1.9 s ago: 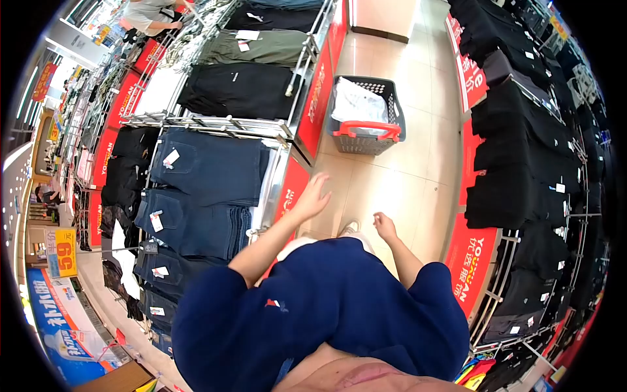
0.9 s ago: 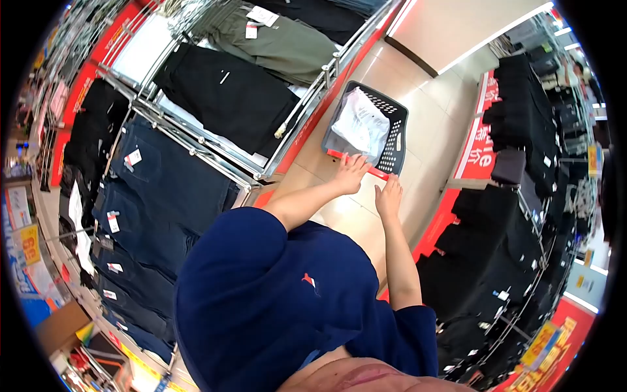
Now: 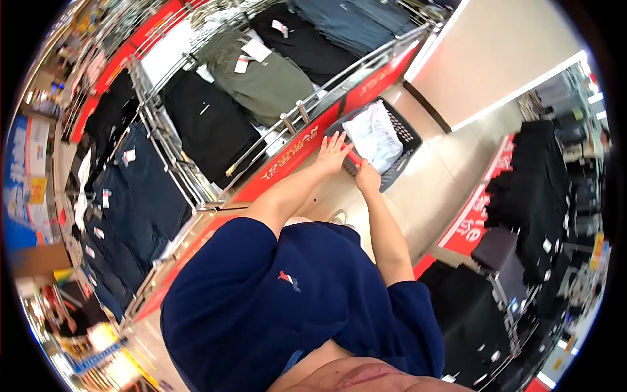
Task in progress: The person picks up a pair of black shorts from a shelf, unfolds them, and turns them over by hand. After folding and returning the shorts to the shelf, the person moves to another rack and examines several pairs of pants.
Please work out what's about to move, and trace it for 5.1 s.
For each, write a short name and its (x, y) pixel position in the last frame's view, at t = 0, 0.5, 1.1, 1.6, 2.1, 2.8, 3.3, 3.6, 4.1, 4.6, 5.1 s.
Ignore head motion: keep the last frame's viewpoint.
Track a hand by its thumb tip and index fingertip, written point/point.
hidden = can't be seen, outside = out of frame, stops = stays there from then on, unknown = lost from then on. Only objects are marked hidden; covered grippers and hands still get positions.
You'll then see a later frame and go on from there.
gray shopping basket cart with red handle: (375, 143) (389, 122) (371, 106) (380, 102) (384, 101) (387, 97) (408, 94) (412, 114) stops
black shorts: (302, 43) (302, 43) (302, 43) (302, 43) (299, 45) (296, 31) outside (384, 29) (349, 131) (341, 135) (322, 160)
left hand: (337, 162)/(352, 144) (276, 184)/(277, 170) (231, 73)/(221, 73) (229, 65)/(218, 69) (270, 30)/(255, 30) (284, 2)/(280, 1) outside (359, 20)/(346, 8) (298, 157)/(309, 151) (298, 177)/(292, 170) (262, 193)/(254, 190)
right hand: (356, 164)/(362, 166) (384, 137)/(388, 139) (391, 131)/(393, 130) (405, 133)/(407, 126) (405, 135)/(409, 126) (411, 131)/(414, 123) (414, 119)/(421, 105) (430, 53)/(411, 39) (378, 99)/(376, 87) (359, 98)/(358, 90) (380, 114)/(375, 101)

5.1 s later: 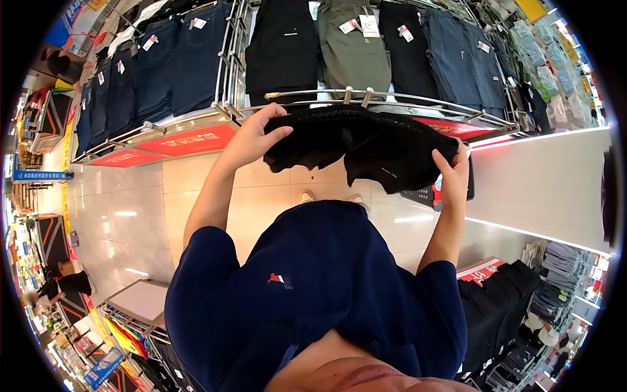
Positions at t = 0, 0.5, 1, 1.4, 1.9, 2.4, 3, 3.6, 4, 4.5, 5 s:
black shorts: (358, 145) (326, 165) (328, 165) (323, 156) (325, 149) (333, 149) (343, 141) (367, 148) (371, 148) (388, 157) (373, 176)
left hand: (290, 127)/(285, 120) (266, 148)/(273, 145) (273, 171)/(274, 166) (239, 144)/(256, 134) (224, 134)/(237, 128) (253, 130)/(265, 125) (238, 121)/(246, 115) (301, 107)/(311, 93) (281, 113)/(288, 102) (330, 132)/(331, 111) (328, 156)/(325, 142)
right hand: (434, 149)/(439, 136) (401, 158)/(399, 150) (392, 159)/(385, 147) (414, 153)/(407, 138) (428, 152)/(425, 140) (422, 144)/(416, 137) (442, 153)/(440, 145) (433, 167)/(435, 166) (455, 170)/(450, 160) (457, 182)/(458, 177) (451, 193)/(442, 186)

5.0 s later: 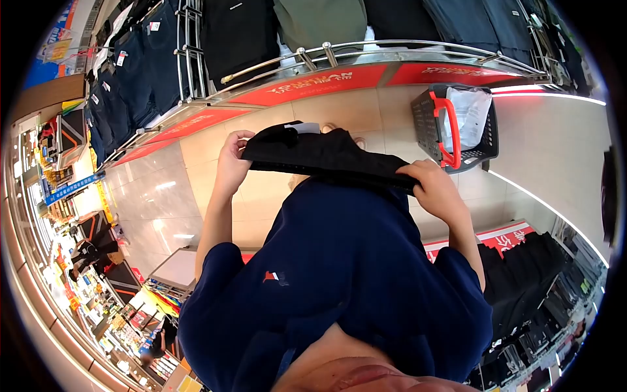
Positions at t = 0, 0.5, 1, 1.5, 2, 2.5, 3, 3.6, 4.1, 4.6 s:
black shorts: (325, 157) (327, 150) (333, 145) (333, 144) (338, 134) (328, 56) (333, 37) (339, 63) (352, 59) (343, 93)
left hand: (260, 150)/(254, 134) (262, 143)/(257, 127) (253, 176)/(260, 162) (272, 199)/(279, 183) (257, 126)/(256, 117) (178, 49)/(181, 42) (178, 17)/(185, 10) (206, 26)/(214, 20) (250, 21)/(257, 21) (320, 71)/(316, 56)
right hand: (419, 182)/(406, 172) (415, 181)/(402, 176) (412, 190)/(398, 180) (397, 195)/(395, 174) (416, 132)/(422, 121) (500, 43)/(499, 38) (496, 13)/(489, 14) (473, 20)/(469, 28) (446, 16)/(441, 23) (365, 84)/(378, 72)

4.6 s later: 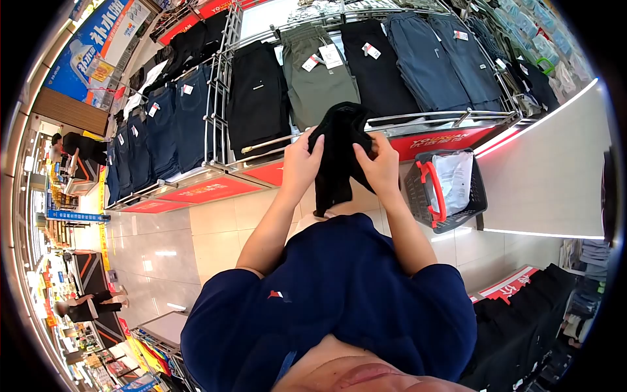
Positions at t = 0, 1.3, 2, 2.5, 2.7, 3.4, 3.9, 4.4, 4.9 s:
black shorts: (339, 152) (347, 159) (356, 140) (352, 151) (358, 151) (372, 160) (330, 147) (330, 137) (331, 131)
left hand: (323, 136)/(321, 126) (328, 139)/(325, 125) (316, 120)/(313, 110) (302, 124)/(302, 116) (302, 128)/(304, 104) (347, 127)/(338, 107) (308, 122)/(298, 98) (273, 108)/(259, 89) (284, 89)/(272, 66)
right hand: (353, 144)/(363, 135) (366, 122)/(367, 94) (397, 107)/(379, 90) (377, 132)/(378, 111) (373, 132)/(374, 112) (432, 123)/(425, 116) (388, 153)/(371, 158) (401, 140)/(402, 139) (404, 139)/(410, 134)

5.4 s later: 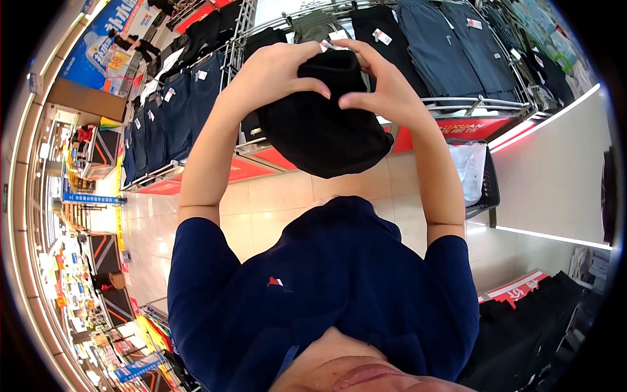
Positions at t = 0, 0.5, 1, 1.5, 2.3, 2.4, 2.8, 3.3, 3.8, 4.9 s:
black shorts: (325, 122) (342, 107) (379, 89) (418, 128) (409, 53) (404, 48) (390, 44) (389, 51) (379, 44) (384, 57)
left hand: (321, 88)/(313, 57) (279, 117)/(246, 66) (345, 109)/(342, 93) (375, 161)/(376, 148) (386, 93)/(388, 91) (384, 86)/(385, 85) (380, 69)/(379, 65) (381, 81)/(376, 80) (366, 46)/(366, 35) (384, 26)/(373, 10)
right hand: (338, 101)/(339, 47) (350, 52)/(351, 29) (412, 33)/(418, 17) (468, 107)/(474, 92) (421, 6)/(421, 2) (414, 4)/(414, 1) outside/(392, 2) (385, 8)/(385, 9) (390, 38)/(393, 30) (397, 57)/(394, 49)

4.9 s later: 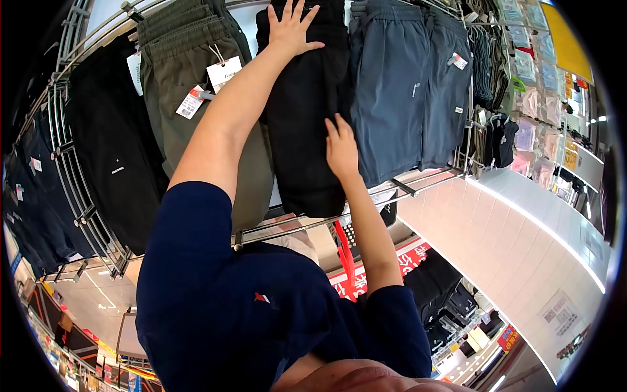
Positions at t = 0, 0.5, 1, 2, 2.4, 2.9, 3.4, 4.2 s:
gray shopping basket cart with red handle: (355, 227) (355, 227) (355, 227) (355, 227) (355, 227) (355, 227) (369, 231) (366, 237)
black shorts: (306, 118) (308, 129) (316, 129) stops
left hand: (322, 46)/(314, 5) (321, 105)/(341, 82) (299, 168)/(311, 140) (261, 263)/(257, 251) (234, 232)/(230, 221) (276, 241)/(280, 236) (331, 278)/(356, 276) (345, 271)/(350, 266)
right hand: (330, 136)/(330, 118) (347, 119)/(339, 95) (348, 152)/(347, 131) (313, 209)/(316, 207) (310, 209)/(315, 206) (325, 211)/(326, 203) (346, 270)/(347, 273) (305, 304)/(309, 300)

